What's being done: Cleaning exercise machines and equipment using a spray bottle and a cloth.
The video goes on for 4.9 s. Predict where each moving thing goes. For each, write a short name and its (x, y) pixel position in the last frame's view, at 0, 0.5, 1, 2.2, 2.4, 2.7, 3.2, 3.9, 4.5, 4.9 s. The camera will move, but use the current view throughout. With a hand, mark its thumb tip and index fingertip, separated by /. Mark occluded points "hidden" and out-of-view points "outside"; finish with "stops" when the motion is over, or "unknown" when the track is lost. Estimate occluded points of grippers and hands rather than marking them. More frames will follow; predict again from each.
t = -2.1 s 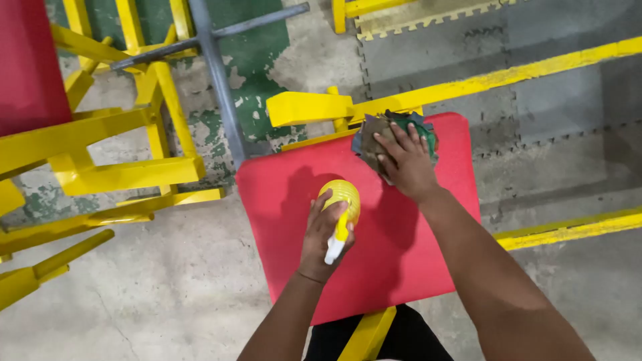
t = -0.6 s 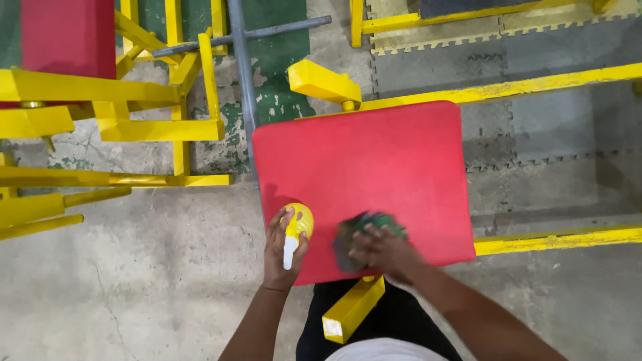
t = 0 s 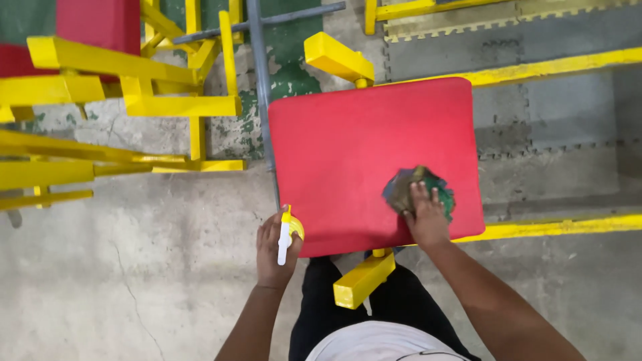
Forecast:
yellow spray bottle with white trigger head: (290, 232) (278, 234) (318, 243) (249, 226) (253, 228) (248, 247) (252, 259) (291, 260) (292, 250) (277, 217)
dark multicoloured cleaning cloth: (417, 194) (329, 225) (425, 223) (361, 231) (359, 228) (313, 236) (334, 206) (383, 228) (372, 208) (360, 184)
left hand: (295, 236)/(285, 206) (285, 239)/(286, 207) (319, 251)/(335, 222) (259, 204)/(256, 192) (263, 206)/(258, 188) (260, 227)/(255, 203) (265, 243)/(260, 216) (303, 242)/(293, 215) (299, 226)/(288, 202) (286, 190)/(280, 174)
right hand: (406, 212)/(415, 183) (329, 250)/(314, 229) (410, 236)/(432, 221) (351, 252)/(355, 226) (351, 249)/(356, 224) (313, 260)/(295, 245) (331, 224)/(318, 202) (396, 245)/(385, 223) (387, 221)/(378, 203) (370, 204)/(364, 180)

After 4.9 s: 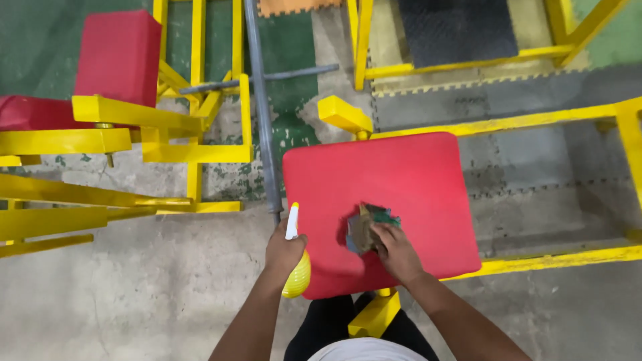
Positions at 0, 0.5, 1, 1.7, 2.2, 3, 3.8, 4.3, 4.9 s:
yellow spray bottle with white trigger head: (295, 261) (286, 247) (291, 237) (313, 249) (315, 265) (303, 306) (267, 287) (282, 287) (329, 297)
dark multicoloured cleaning cloth: (369, 228) (324, 215) (340, 156) (341, 203) (421, 226) (387, 270) (355, 258) (347, 267) (434, 260)
left hand: (303, 235)/(297, 220) (291, 230)/(290, 224) (298, 226)/(296, 207) (322, 238)/(320, 213) (326, 249)/(320, 227) (311, 280)/(306, 257) (279, 271)/(281, 249) (291, 272)/(301, 258) (335, 293)/(354, 271)
right hand: (379, 247)/(373, 225) (329, 234)/(312, 216) (339, 165)/(341, 147) (339, 223)/(335, 197) (414, 235)/(430, 221) (396, 274)/(390, 255) (362, 281)/(355, 258) (348, 292)/(346, 269) (431, 282)/(431, 266)

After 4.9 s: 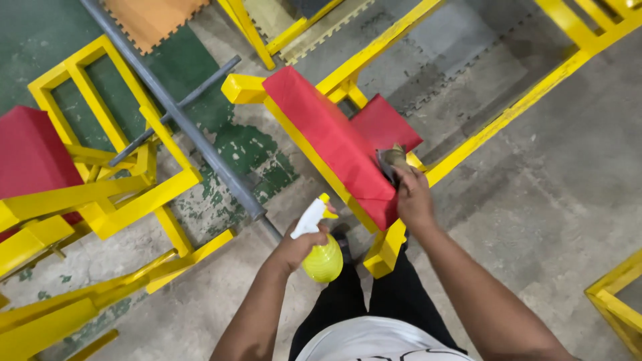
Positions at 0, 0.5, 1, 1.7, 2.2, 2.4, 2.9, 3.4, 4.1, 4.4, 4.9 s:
yellow spray bottle with white trigger head: (320, 247) (316, 241) (304, 253) (308, 258) (310, 256) (317, 259) (363, 287) (377, 301) (321, 240) (298, 234) (260, 222)
dark multicoloured cleaning cloth: (393, 163) (392, 177) (323, 149) (371, 204) (368, 202) (372, 206) (401, 232) (405, 251) (373, 193) (359, 184) (293, 99)
left hand: (322, 240)/(330, 213) (323, 240)/(330, 209) (314, 245)/(318, 214) (324, 230)/(317, 205) (329, 233)/(319, 211) (339, 234)/(325, 212) (386, 269)/(381, 229) (397, 285)/(387, 243) (337, 218)/(330, 193) (312, 211)/(305, 188) (273, 199)/(262, 169)
right hand: (402, 183)/(394, 170) (406, 204)/(401, 184) (328, 173)/(314, 149) (374, 227)/(370, 204) (377, 223)/(369, 200) (383, 224)/(372, 203) (411, 237)/(391, 226) (418, 257)/(399, 248) (391, 220)/(376, 195) (371, 209)/(358, 183) (296, 126)/(280, 104)

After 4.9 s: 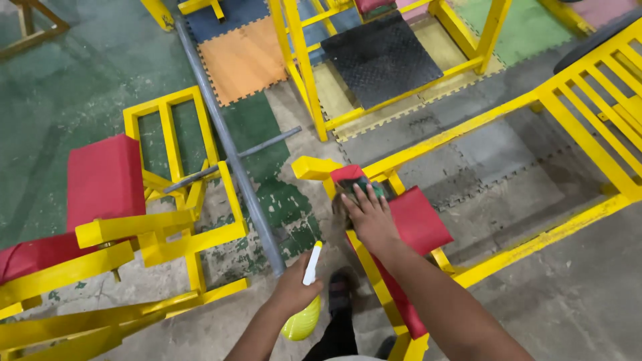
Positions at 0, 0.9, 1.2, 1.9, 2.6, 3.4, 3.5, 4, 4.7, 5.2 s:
yellow spray bottle with white trigger head: (303, 301) (336, 297) (340, 291) (334, 286) (311, 297) (362, 342) (365, 356) outside (355, 359) (372, 319)
dark multicoloured cleaning cloth: (356, 195) (391, 266) (389, 266) (389, 261) (342, 180) (417, 298) (424, 317) (469, 349) (414, 298) (412, 300)
left hand: (320, 281)/(317, 250) (351, 268)/(345, 257) (348, 264)/(343, 253) (346, 259)/(340, 249) (327, 280)/(322, 267) (385, 326)/(382, 296) (390, 337)/(384, 313) outside/(396, 341) (377, 340)/(369, 309) (392, 309)/(390, 280)
right hand: (353, 218)/(344, 196) (393, 295)/(393, 267) (393, 295)/(392, 265) (389, 289)/(388, 259) (336, 202)/(334, 173) (416, 338)/(405, 315) (435, 353)/(425, 329) outside/(473, 350) (422, 329)/(399, 310) (417, 331)/(412, 303)

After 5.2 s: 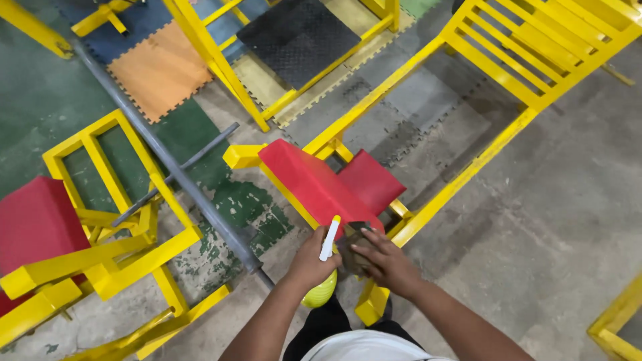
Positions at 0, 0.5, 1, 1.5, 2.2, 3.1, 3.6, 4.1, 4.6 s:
yellow spray bottle with white trigger head: (322, 273) (274, 277) (262, 271) (294, 275) (393, 300) (470, 345) outside outside outside
dark multicoloured cleaning cloth: (356, 246) (316, 205) (277, 146) (324, 203) (429, 277) outside outside outside outside
left hand: (337, 258)/(331, 234) (286, 260)/(280, 235) (272, 258)/(266, 235) (309, 263)/(303, 241) (413, 291)/(421, 260) (497, 354)/(520, 329) outside outside outside
right hand: (367, 271)/(355, 248) (324, 231)/(305, 205) (281, 151)/(288, 131) (330, 222)/(329, 189) (429, 291)/(427, 265) outside/(545, 342) outside outside outside

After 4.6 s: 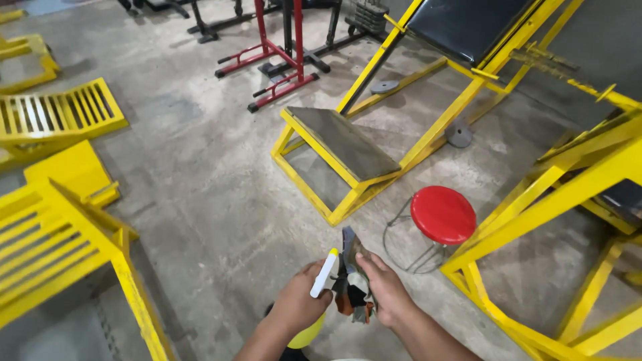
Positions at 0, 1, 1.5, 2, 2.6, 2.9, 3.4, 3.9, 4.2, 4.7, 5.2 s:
yellow spray bottle with white trigger head: (313, 309) (242, 148) (241, 88) (220, 56) (194, 25) (194, 15) outside outside outside outside outside
dark multicoloured cleaning cloth: (352, 278) (287, 146) (273, 81) (247, 49) (213, 22) (214, 20) outside outside outside outside outside
left hand: (326, 292)/(329, 259) (253, 141)/(262, 123) (249, 81)/(256, 68) (229, 49)/(235, 40) (200, 24)/(207, 16) (200, 16)/(206, 7) outside outside outside outside outside
right hand: (359, 255)/(351, 251) (299, 130)/(299, 137) (282, 65)/(281, 73) (256, 33)/(252, 40) (219, 11)/(215, 17) (221, 9)/(219, 14) outside outside outside outside outside

